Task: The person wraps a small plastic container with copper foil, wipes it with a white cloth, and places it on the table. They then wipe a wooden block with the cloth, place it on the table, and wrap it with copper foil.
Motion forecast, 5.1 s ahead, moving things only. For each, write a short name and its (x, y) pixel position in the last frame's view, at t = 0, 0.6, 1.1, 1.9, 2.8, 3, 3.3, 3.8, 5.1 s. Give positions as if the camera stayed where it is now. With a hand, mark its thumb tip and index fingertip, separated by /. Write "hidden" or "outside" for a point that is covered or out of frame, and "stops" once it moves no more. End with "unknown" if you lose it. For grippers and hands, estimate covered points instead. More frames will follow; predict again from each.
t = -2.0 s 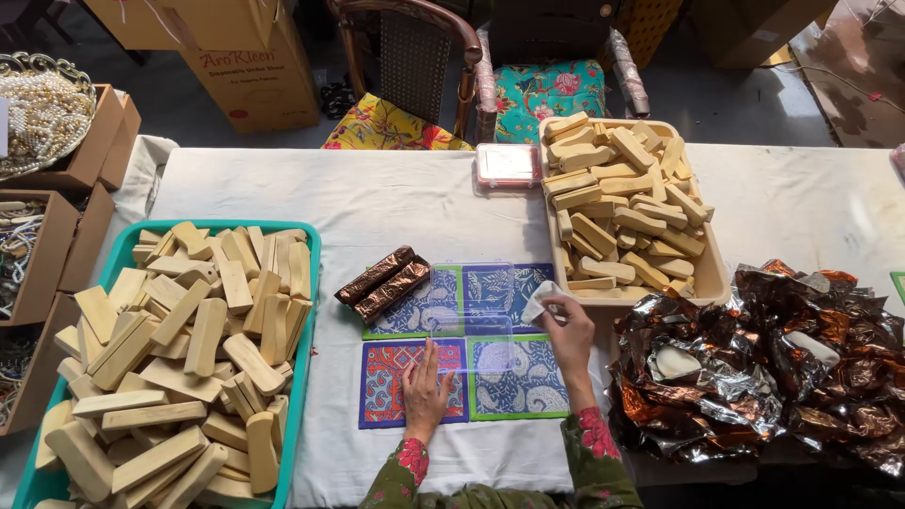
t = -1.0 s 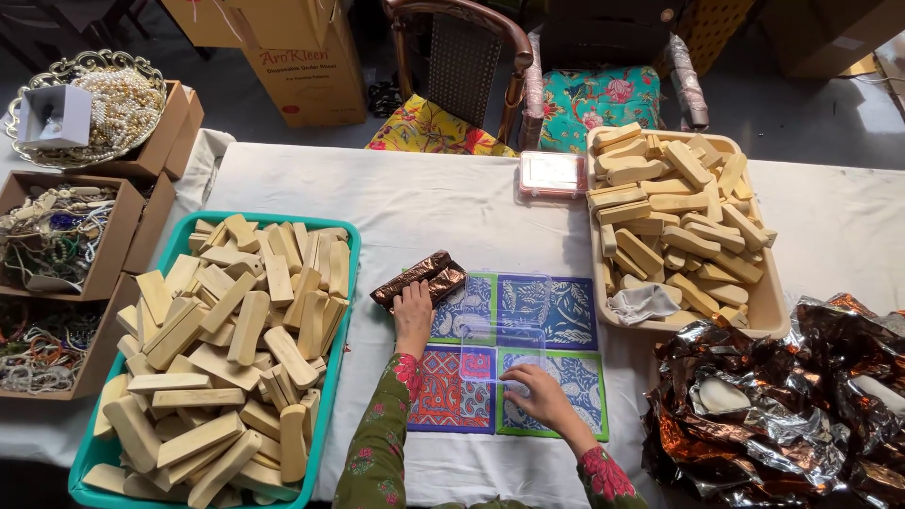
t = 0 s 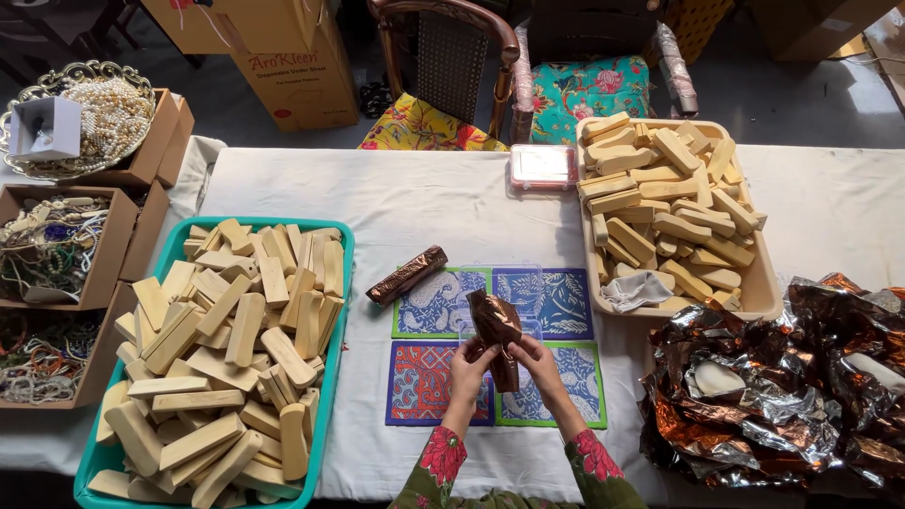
copper foil-wrapped block: (496, 336) (498, 325) (499, 325) (503, 352) (505, 358) (504, 353) (502, 355) (496, 357) (506, 368)
left hand: (495, 347)/(487, 335) (496, 343)/(484, 333) (494, 344)/(489, 334) (448, 333)/(447, 329) (494, 370)/(478, 334) (491, 361)/(474, 336) (491, 363)/(479, 353) (460, 356)/(442, 344) (494, 385)/(489, 347)
right hand: (521, 341)/(508, 343) (500, 363)/(503, 336) (501, 353)/(515, 324) (519, 367)/(508, 341) (525, 368)/(509, 348) (525, 361)/(509, 341) (524, 360)/(510, 334) (522, 360)/(509, 343) (518, 387)/(523, 353)

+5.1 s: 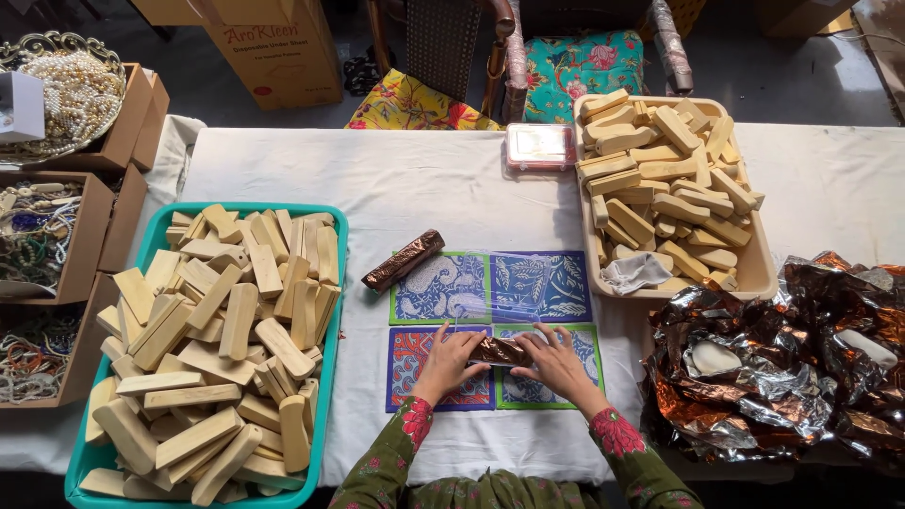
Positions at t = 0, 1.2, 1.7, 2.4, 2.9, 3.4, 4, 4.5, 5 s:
copper foil-wrapped block: (403, 260) (403, 260) (403, 260) (415, 251) (448, 288) (483, 314) (495, 334) (493, 322) (488, 325)
left hand: (489, 370)/(484, 332) (463, 353)/(467, 334) (461, 342)/(452, 342) (405, 272)/(391, 266) (452, 305)/(453, 305) (492, 332)/(491, 328) (462, 315)/(427, 296) (465, 322)/(457, 315) (461, 331)/(463, 318)
right hand: (513, 370)/(517, 337) (532, 352)/(518, 330) (527, 344)/(522, 332) (531, 342)/(521, 321) (501, 328)/(507, 308) (502, 330)/(497, 322) (518, 327)/(512, 317) (504, 315)/(501, 311) (502, 317)/(505, 312)

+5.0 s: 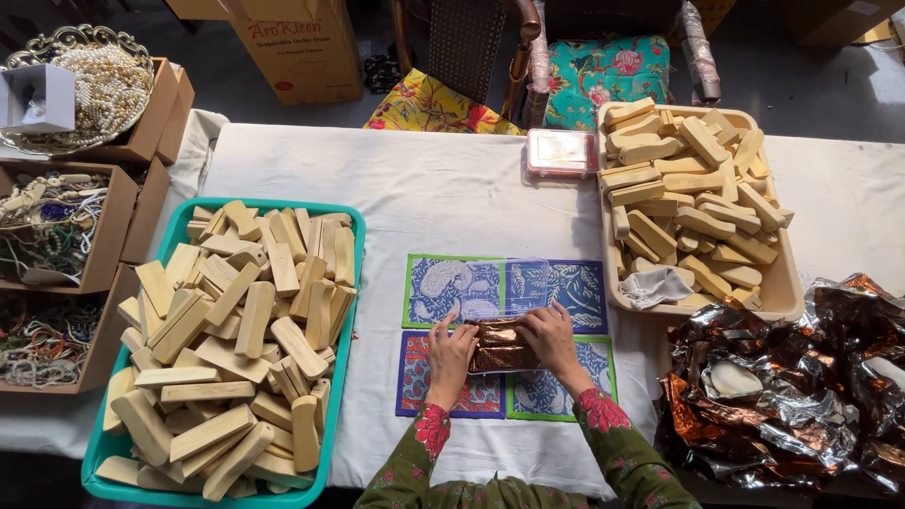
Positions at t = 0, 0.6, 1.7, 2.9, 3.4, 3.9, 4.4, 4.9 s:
white cloth: (656, 287) (656, 287) (656, 287) (656, 287) (656, 292) (560, 330) (509, 347) (511, 324)
clear purple-tinted plastic container: (503, 332) (503, 332) (508, 334) (508, 333) (508, 333) (505, 336) (506, 339) (484, 336)
left hand: (474, 339)/(477, 326) (474, 340)/(472, 330) (479, 340)/(459, 317) (446, 345)/(443, 335) (455, 344)/(455, 336) (504, 347)/(490, 317) (480, 357)/(448, 332) (466, 349)/(455, 326)
right hand: (517, 327)/(520, 323) (540, 333)/(537, 308) (543, 330)/(547, 303) (642, 318)/(651, 290) (645, 307)/(645, 303) (591, 318)/(587, 309) (554, 331)/(573, 305) (498, 346)/(499, 317)

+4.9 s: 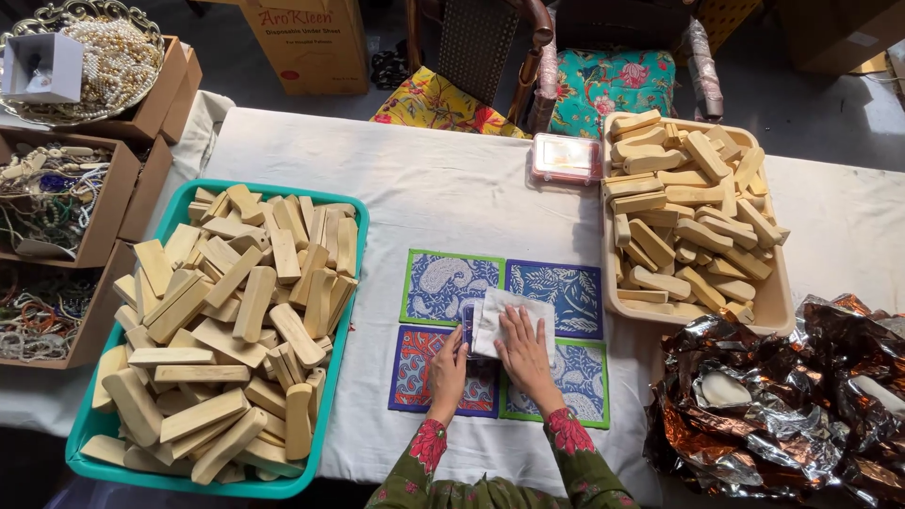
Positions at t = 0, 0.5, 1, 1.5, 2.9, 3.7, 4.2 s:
white cloth: (512, 322) (517, 334) (502, 349) (497, 328) (483, 346) (494, 340) (507, 322)
clear purple-tinted plastic container: (484, 332) (483, 327) (506, 330) (504, 337) stops
left hand: (466, 344)/(456, 320) (469, 345)/(461, 324) (464, 350)/(461, 329) (466, 347)/(461, 335) stops
right hand: (497, 343)/(500, 314) (507, 357)/(508, 325) (483, 366)/(486, 332) (475, 337)/(484, 303) (493, 365)/(481, 343) (507, 365)/(495, 342) (519, 342)/(508, 318)

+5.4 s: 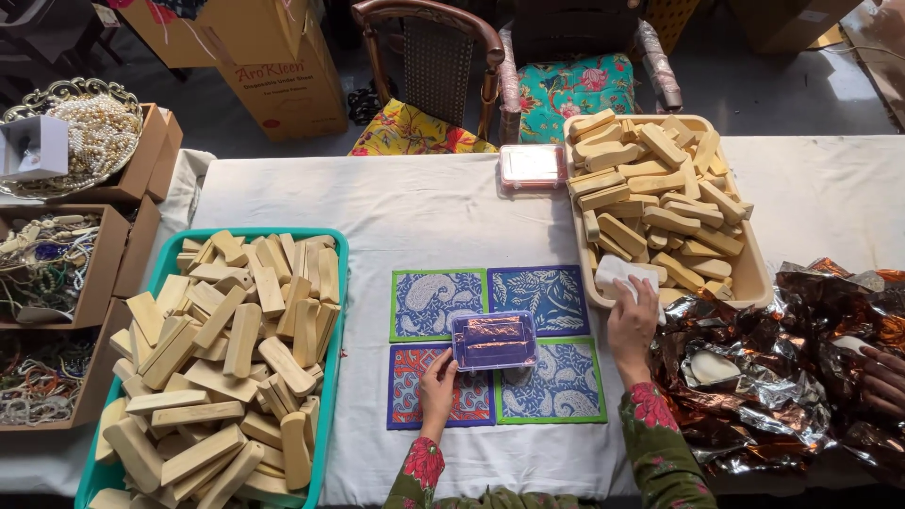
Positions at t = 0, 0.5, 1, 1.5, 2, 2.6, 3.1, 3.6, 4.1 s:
clear purple-tinted plastic container: (493, 341) (493, 340) (474, 297) (448, 201) (461, 171) (463, 175) (463, 173) (462, 162) (462, 162)
left hand: (454, 361)/(449, 349) (456, 359)/(451, 346) (442, 320)/(439, 315) (422, 206)/(416, 210) (435, 174)/(428, 177) (433, 175)/(431, 177) (431, 175)/(430, 177) (451, 209)/(445, 200) (508, 391)/(512, 384)
right hand: (617, 299)/(615, 281) (529, 357)/(533, 350) (516, 314)/(521, 301) (503, 324)/(511, 306) (507, 330)/(511, 313) (505, 325)/(510, 308) (504, 326)/(510, 309) (505, 318)/(511, 301) (547, 292)/(546, 280)

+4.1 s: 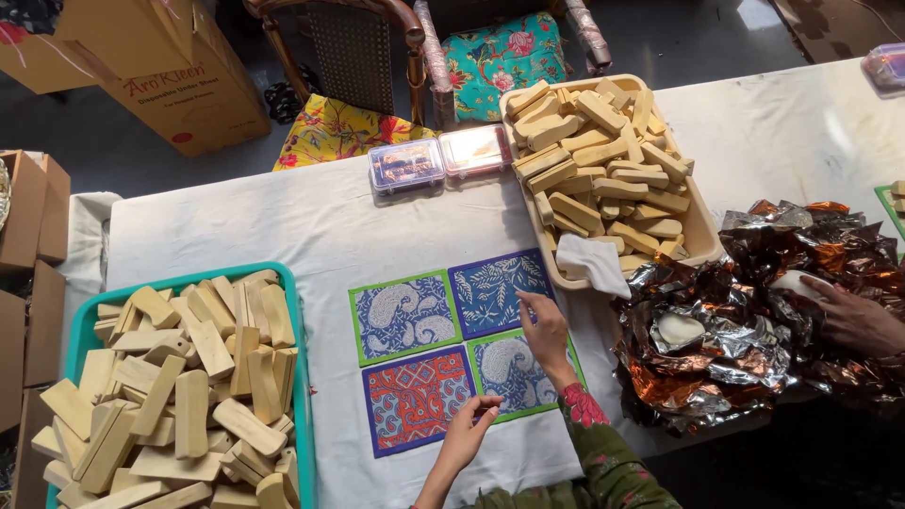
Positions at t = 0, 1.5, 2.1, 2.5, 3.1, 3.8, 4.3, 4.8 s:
white cloth: (593, 263) (476, 367) (479, 372) (485, 373) (471, 376) stops
pair of wooden blocks: hidden (602, 259) (602, 259) (602, 259) (602, 259) (611, 257) (609, 259) (625, 263)
left hand: (494, 411)/(498, 401) (542, 420)/(525, 394) (297, 385)/(279, 369) (451, 378)/(406, 353) (459, 370)/(455, 363) stops
right hand: (521, 304)/(520, 292) (485, 398)/(478, 384) (497, 361)/(471, 350) (517, 362)/(484, 350) (641, 250)/(641, 240) (620, 267)/(629, 243) (618, 279)/(622, 247) (630, 272)/(638, 249)

